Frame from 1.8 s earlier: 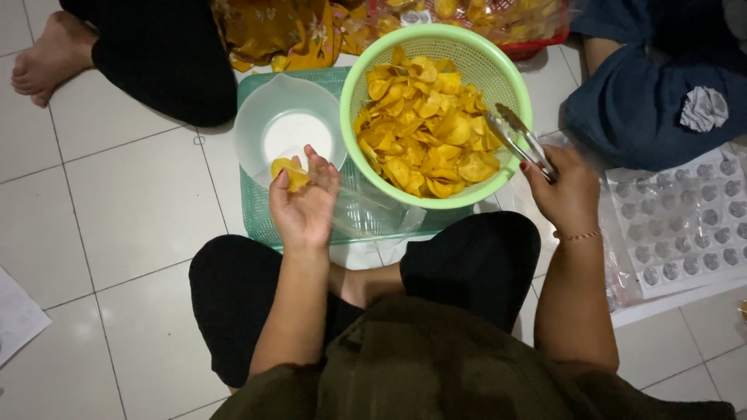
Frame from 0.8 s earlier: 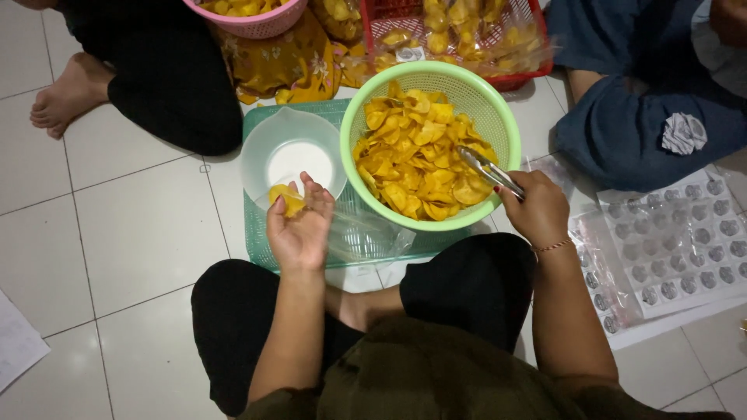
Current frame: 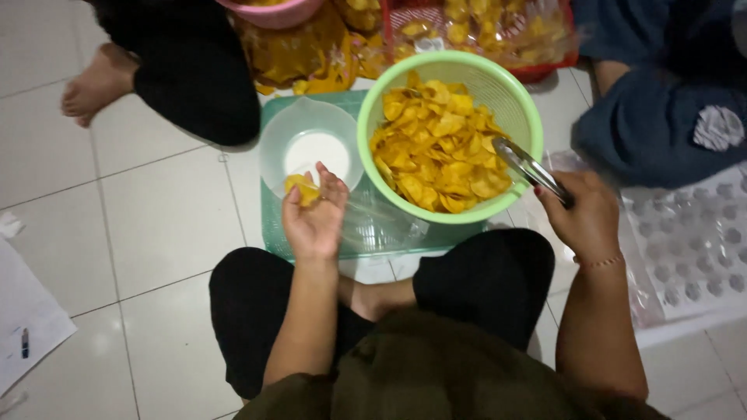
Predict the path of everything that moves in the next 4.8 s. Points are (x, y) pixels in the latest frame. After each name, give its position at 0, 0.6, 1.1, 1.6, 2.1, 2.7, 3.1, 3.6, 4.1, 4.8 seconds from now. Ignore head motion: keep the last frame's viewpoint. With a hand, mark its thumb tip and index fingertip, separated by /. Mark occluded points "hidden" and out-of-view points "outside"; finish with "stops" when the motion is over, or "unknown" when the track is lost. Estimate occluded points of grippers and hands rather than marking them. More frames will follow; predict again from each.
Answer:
metal tongs: (533, 171) (467, 193) (477, 192) (483, 182) (494, 183) (489, 190) (484, 188) (472, 190) (498, 168) (516, 179)
right hand: (541, 191)/(551, 176) (474, 211)/(484, 193) (482, 213)/(496, 189) (489, 207)/(502, 177) (505, 201)/(513, 184) (501, 203)/(502, 191) (498, 202)/(501, 189) (487, 200)/(488, 188) (509, 188)/(513, 170) (524, 197)/(531, 176)

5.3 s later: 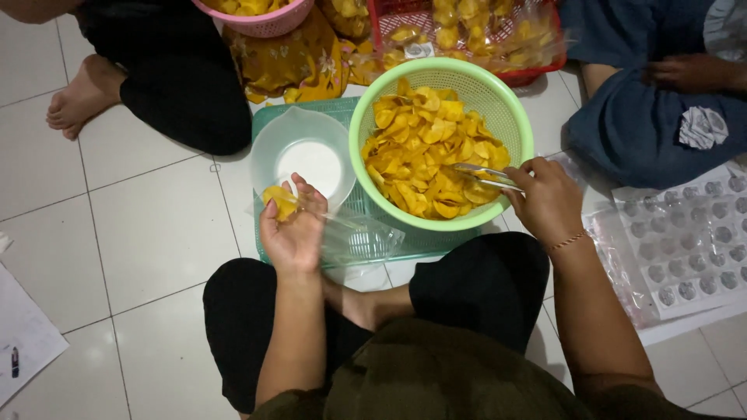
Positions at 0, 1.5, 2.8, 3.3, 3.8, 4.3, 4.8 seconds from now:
metal tongs: (491, 177) (496, 253) (450, 263) (436, 258) (420, 255) (420, 248) (418, 239)
clear plastic bag with chips: (330, 225) (351, 218) (390, 231) (393, 229) (389, 223) (379, 218) (379, 218)
large yellow chip: hidden (448, 225) (406, 237) (396, 226) (390, 217) (374, 209) (371, 210)
left hand: (268, 199)/(280, 185) (299, 197)/(295, 171) (350, 205)/(335, 171) (374, 209)/(360, 168) (364, 217)/(373, 171) (362, 220)/(374, 177) (405, 232)/(406, 190)
right hand: (507, 191)/(506, 175) (529, 271)/(507, 260) (486, 275)/(464, 255) (464, 270)/(446, 249) (445, 271)/(428, 256) (446, 272)/(432, 255) (437, 263)/(427, 246)

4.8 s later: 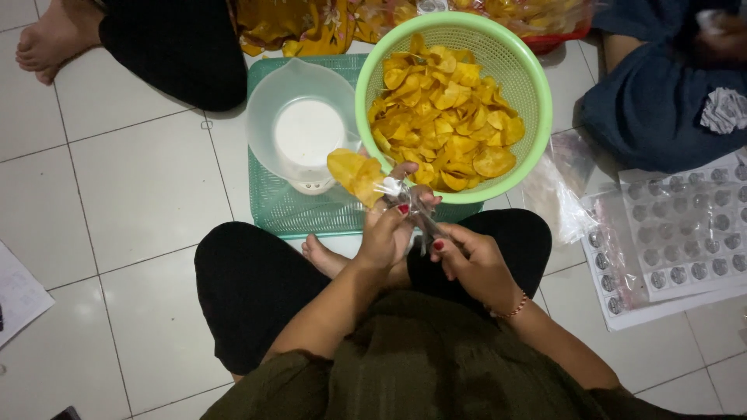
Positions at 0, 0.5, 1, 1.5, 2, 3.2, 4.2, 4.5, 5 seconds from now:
metal tongs: (418, 216) (416, 214) (518, 196) (492, 182) (460, 194) (442, 206) (492, 215) (479, 210) (435, 227)
clear plastic bag with chips: (378, 192) (375, 189) (344, 185) (381, 196) (371, 193) (353, 195) (400, 202) (393, 197) (358, 208)
left hand: (405, 208)/(407, 164) (391, 198)/(395, 172) (307, 170)/(318, 158) (321, 164)/(344, 149) (334, 167)/(340, 147) (324, 174)/(316, 140) (378, 176)/(385, 148) (366, 173)/(378, 148) (300, 176)/(316, 135)
right hand: (437, 242)/(426, 224) (442, 243)/(424, 227) (530, 232)/(488, 204) (458, 214)/(461, 217) (444, 230)/(441, 232) (440, 235)/(438, 250) (464, 247)/(462, 259) (457, 248)/(457, 257) (426, 265)/(429, 278)

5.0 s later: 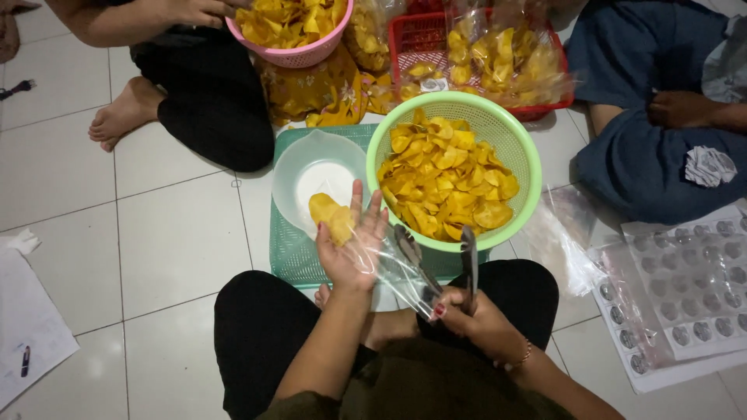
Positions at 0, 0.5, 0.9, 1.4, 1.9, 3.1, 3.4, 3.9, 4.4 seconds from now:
metal tongs: (445, 273) (455, 257) (462, 253) (471, 247) (470, 249) (475, 237) (500, 221) (489, 212) (470, 199)
clear plastic bag with chips: (373, 253) (374, 250) (377, 248) (383, 250) (385, 247) (375, 245) (369, 247) stops
left hand: (323, 224)/(339, 188) (325, 223)/(330, 198) (331, 220)/(330, 197) (339, 219)/(334, 198) (337, 218)/(339, 197) (326, 218)/(328, 208) (321, 219)/(324, 211) (316, 214)/(319, 205) (315, 216)/(320, 205)
right hand: (437, 309)/(440, 322) (450, 292)/(439, 304) (450, 289)/(452, 300) (459, 285)/(453, 292) (457, 286)/(453, 295) (470, 268)/(462, 276) (529, 242)/(502, 248) (484, 237)/(511, 202) (478, 219)/(489, 195)

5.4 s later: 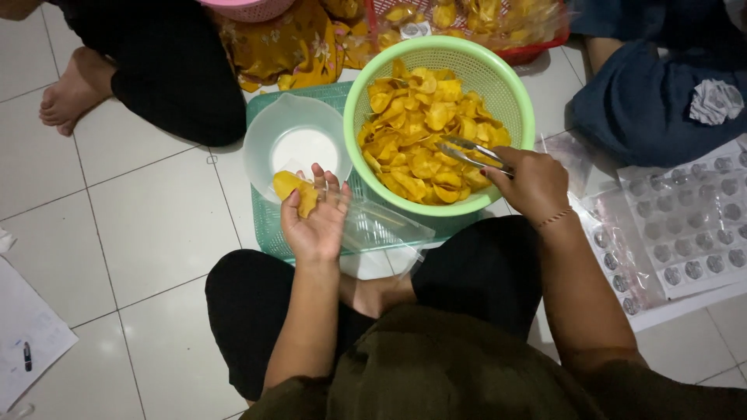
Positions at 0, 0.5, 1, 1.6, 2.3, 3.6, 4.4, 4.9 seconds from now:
metal tongs: (477, 156) (478, 165) (493, 167) (488, 158) (474, 162) (489, 185) (497, 177) (440, 231)
clear plastic bag with chips: (350, 216) (347, 217) (346, 214) (346, 215) (349, 215) (344, 211) (340, 213) (368, 207)
small yellow chip: hidden hidden hidden hidden hidden hidden (455, 160) (392, 220)
left hand: (294, 193)/(299, 178) (289, 193)/(298, 180) (288, 189)/(297, 176) (289, 190)/(300, 175) (292, 190)/(304, 175) (284, 190)/(287, 173) (281, 194)/(283, 182) (334, 192)/(321, 168)
right hand: (489, 172)/(496, 156) (493, 180)/(498, 161) (507, 180)/(511, 168) (497, 173)/(507, 161) (488, 175)/(495, 160) (502, 203)/(509, 184) (511, 193)/(514, 176) (461, 248)/(461, 228)

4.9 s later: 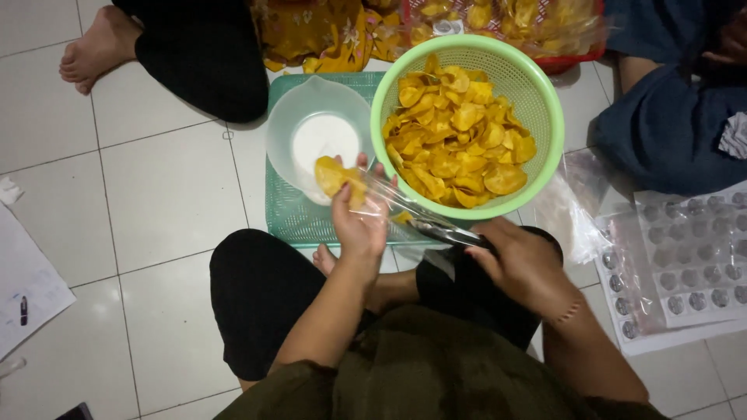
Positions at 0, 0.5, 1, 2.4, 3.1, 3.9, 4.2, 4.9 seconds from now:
metal tongs: (451, 233) (432, 234) (428, 231) (472, 226) (452, 197) (468, 194) (453, 205) (465, 196)
clear plastic bag with chips: (379, 202) (391, 207) (393, 207) (342, 199) (388, 207) (379, 202) stops
small yellow chip: (403, 218) (397, 202) (394, 200) (306, 181) (358, 183) (342, 179) stops
left hand: (348, 183)/(336, 158) (369, 187)/(357, 157) (375, 191)/(371, 161) (313, 174)/(317, 164) (359, 182)/(364, 174) (340, 177)/(344, 163) (343, 178)/(348, 164) (345, 178)/(350, 173)
right hand: (471, 253)/(473, 232) (458, 257)/(447, 261) (453, 254)/(441, 258) (496, 252)/(466, 237) (440, 242)/(455, 225) (455, 235)/(456, 230) (450, 233)/(446, 224) (452, 227)/(460, 227)

